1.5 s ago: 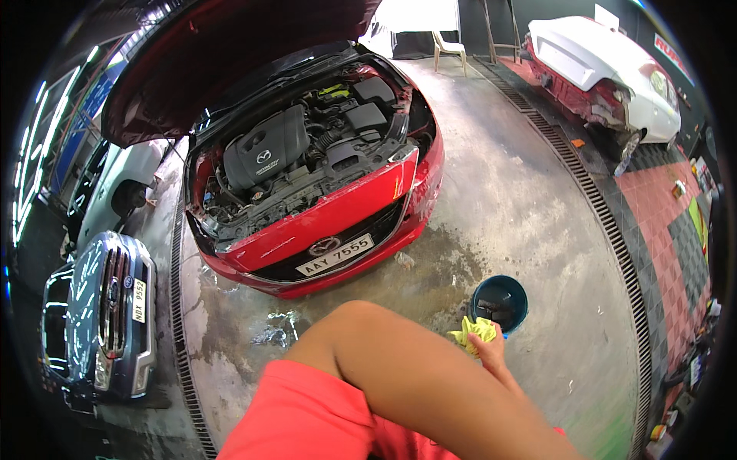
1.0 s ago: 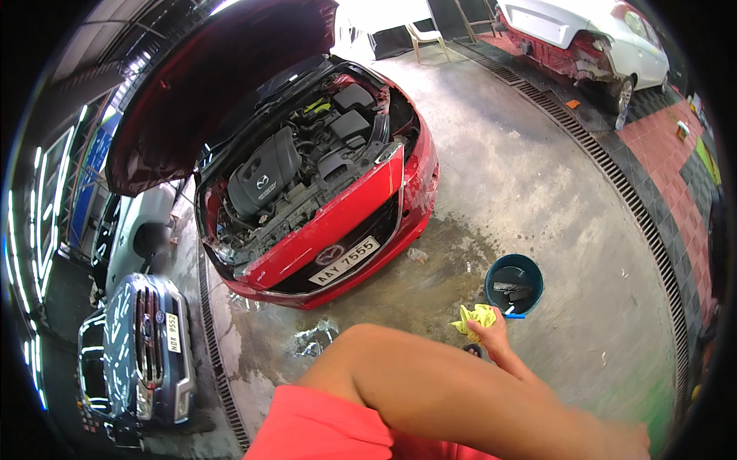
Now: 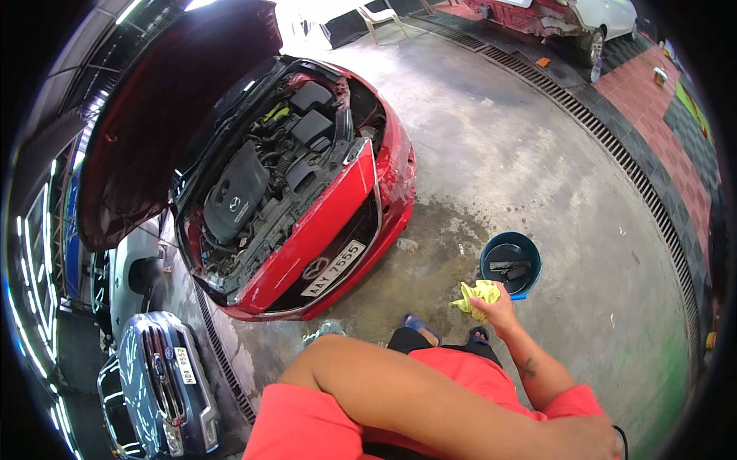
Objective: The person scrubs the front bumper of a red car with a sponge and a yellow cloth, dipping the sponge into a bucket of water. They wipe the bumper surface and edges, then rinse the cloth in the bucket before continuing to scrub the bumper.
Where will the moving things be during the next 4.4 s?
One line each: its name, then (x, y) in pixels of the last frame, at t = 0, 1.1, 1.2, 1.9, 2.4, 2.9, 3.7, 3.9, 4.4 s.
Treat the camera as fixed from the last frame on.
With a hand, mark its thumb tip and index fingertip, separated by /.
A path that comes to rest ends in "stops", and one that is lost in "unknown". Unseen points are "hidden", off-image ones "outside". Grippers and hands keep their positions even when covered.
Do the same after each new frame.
yellow cloth: (477, 298) (441, 256) (452, 265) (475, 243) (444, 244) (468, 248) (485, 232) (505, 222) (489, 217)
dark gray sanding sponge: hidden (534, 231) (534, 226) (504, 216) (513, 213) (523, 209) hidden hidden hidden
blue plastic bucket: (510, 263) (510, 263) (510, 263) (509, 257) (508, 216) (515, 204) stops
left hand: outside (437, 236)/(449, 243) (446, 244)/(459, 250) (472, 240)/(471, 236) (428, 241)/(437, 233) (453, 239)/(465, 233) (501, 236)/(499, 228) (505, 225)/(503, 219) (500, 218)/(500, 212)
right hand: (472, 299)/(483, 284) (526, 234)/(536, 219) (521, 240)/(528, 221) (506, 231)/(505, 227) (536, 227)/(541, 217) (522, 212)/(521, 200) (513, 212)/(505, 206) (517, 209)/(509, 201) (518, 205)/(511, 196)

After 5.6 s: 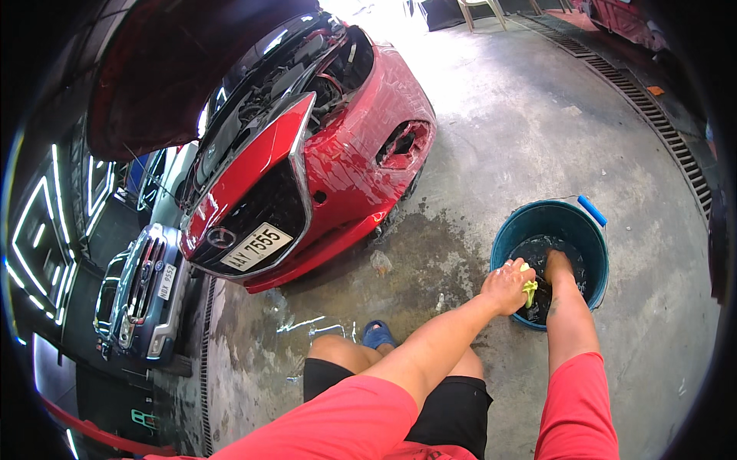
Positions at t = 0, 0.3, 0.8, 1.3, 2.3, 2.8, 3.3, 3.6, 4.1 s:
yellow cloth: (527, 287) (532, 293) (509, 287) (527, 263) (266, 118) (288, 144) (295, 122) (289, 120) (280, 129)
dark gray sanding sponge: hidden hidden hidden hidden (544, 252) (402, 221) (327, 175) (324, 159) (322, 165)
left hand: (522, 293)/(528, 281) (524, 298)/(533, 273) (521, 321)/(518, 303) (523, 273)/(511, 258) (270, 114)/(269, 97) (289, 144)/(287, 129) (299, 122)/(296, 109) (296, 118)/(293, 109) (290, 125)/(281, 118)
right hand: (553, 271)/(547, 256) (564, 253)/(562, 243) (550, 282)/(552, 270) (553, 271)/(558, 261) (547, 253)/(558, 227) (400, 209)/(410, 200) (318, 195)/(323, 174) (314, 183)/(319, 161) (311, 189)/(315, 167)

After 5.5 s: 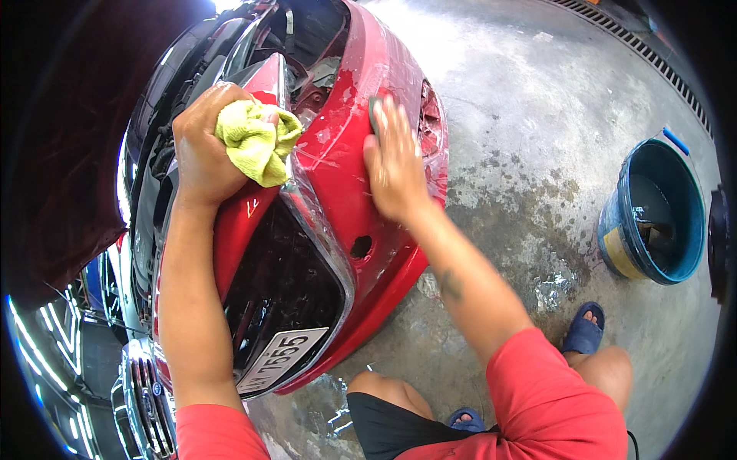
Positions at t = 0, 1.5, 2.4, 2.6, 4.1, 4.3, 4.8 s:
yellow cloth: (259, 140) (255, 141) (253, 138) (259, 136) (250, 129) (251, 123) (246, 134)
dark gray sanding sponge: (379, 114) (349, 118) (375, 106) (360, 212) (349, 208) (334, 160) (343, 207)
left hand: (270, 113)/(248, 111) (272, 113)/(249, 114) (267, 113)/(244, 113) (273, 113)/(249, 111) (267, 107)/(247, 110) (265, 93)/(247, 106) (265, 110)/(246, 108)
right hand: (362, 156)/(376, 117) (340, 160)/(354, 114) (364, 140)/(370, 103) (343, 250)/(351, 201) (344, 247)/(330, 205) (339, 218)/(324, 170) (339, 245)/(327, 200)

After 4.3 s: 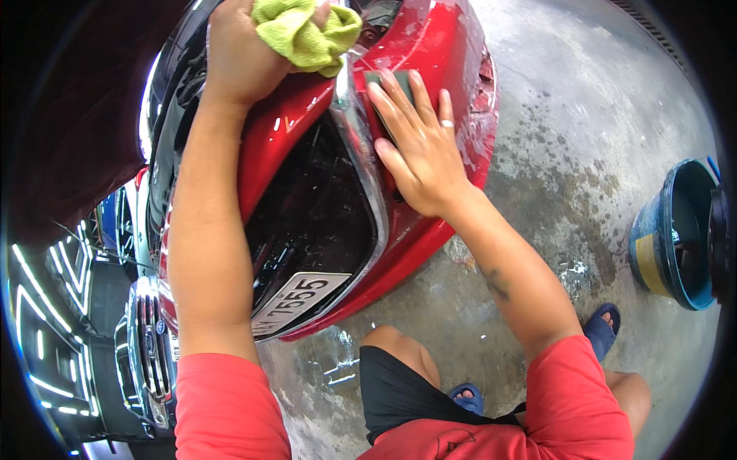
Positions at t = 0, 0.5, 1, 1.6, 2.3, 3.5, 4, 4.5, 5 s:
yellow cloth: (306, 32) (298, 44) (301, 37) (302, 44) (298, 29) (286, 48) (288, 43) (290, 48) (284, 52)
dark gray sanding sponge: (390, 91) (392, 142) (411, 72) (403, 134) (438, 149) (419, 165) (411, 179) (418, 146) (437, 87)
left hand: (329, 3)/(305, 14) (326, 21)/(301, 19) (326, 17)/(301, 14) (325, 22)/(299, 17) (320, 7)/(301, 6) (312, 23)/(288, 21) (320, 14)/(287, 26) (317, 17)/(287, 28) (312, 19)/(286, 29)
right hand: (386, 154)/(378, 100) (381, 184)/(376, 132) (384, 110)/(403, 68) (378, 166)/(394, 112) (447, 188)/(410, 169) (392, 199)/(421, 154) (374, 198)/(421, 147) (382, 173)/(426, 123) (404, 110)/(443, 71)

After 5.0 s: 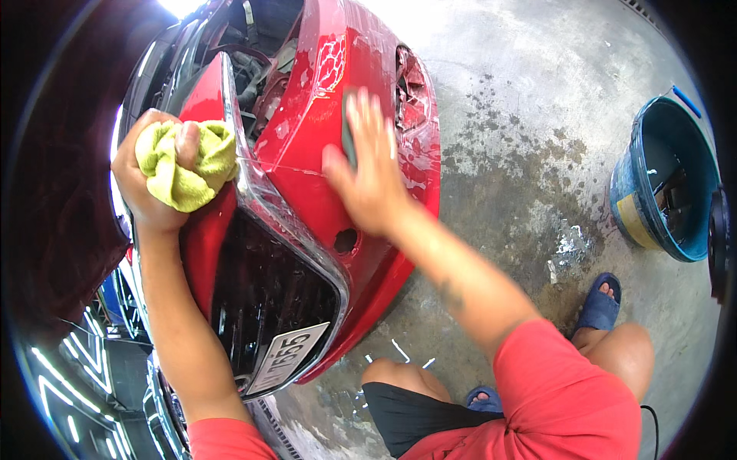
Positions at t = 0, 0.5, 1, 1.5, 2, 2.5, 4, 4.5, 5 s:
yellow cloth: (185, 162) (183, 163) (182, 161) (179, 171) (171, 181) (170, 175) (174, 168) (180, 158) (185, 156)
dark gray sanding sponge: (351, 124) (369, 85) (394, 84) (390, 99) (374, 160) (363, 222) (365, 103) (360, 66) (380, 65)
left hand: (195, 121)/(180, 136) (196, 120)/(183, 138) (187, 125)/(180, 140) (186, 129)/(179, 139) (174, 136)/(170, 145) (170, 138)/(163, 146) (181, 130)/(174, 138) (192, 123)/(182, 132) (192, 120)/(182, 130)
right hand: (324, 162)/(354, 103) (348, 122)/(373, 82) (368, 112)/(390, 82) (367, 123)/(392, 88) (356, 184)/(380, 141) (336, 242)/(372, 186) (341, 147)/(367, 90) (332, 112)/(365, 63) (359, 79)/(381, 48)

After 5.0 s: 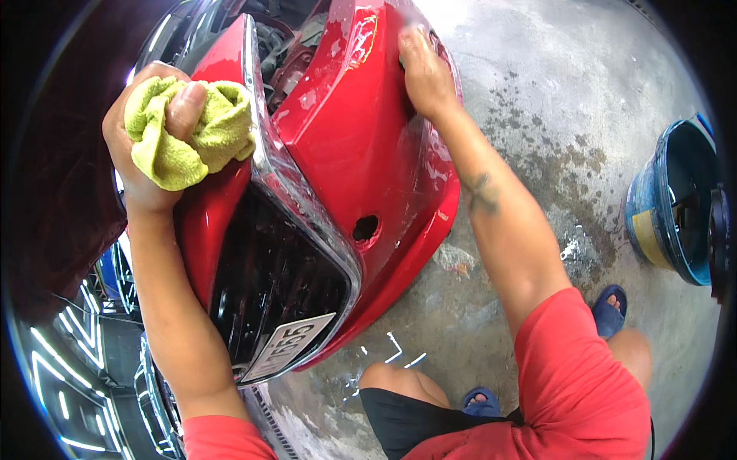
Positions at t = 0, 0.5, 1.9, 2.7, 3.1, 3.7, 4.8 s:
yellow cloth: (187, 129) (178, 124) (176, 106) (168, 120) (181, 122) (179, 127) (167, 132)
dark gray sanding sponge: (404, 52) (412, 106) (373, 275) (383, 212) (383, 249) (383, 215) (384, 239)
left hand: (198, 87)/(185, 99) (186, 83)/(179, 90) (162, 79)/(161, 64) (166, 85)/(167, 77) (173, 85)/(173, 75) (176, 90)/(174, 82) (167, 92)/(164, 90)
right hand: (382, 63)/(406, 35) (389, 144)/(417, 105) (357, 306)/(361, 264) (359, 244)/(397, 196) (360, 278)/(382, 226) (369, 255)/(371, 202) (362, 246)/(399, 201)

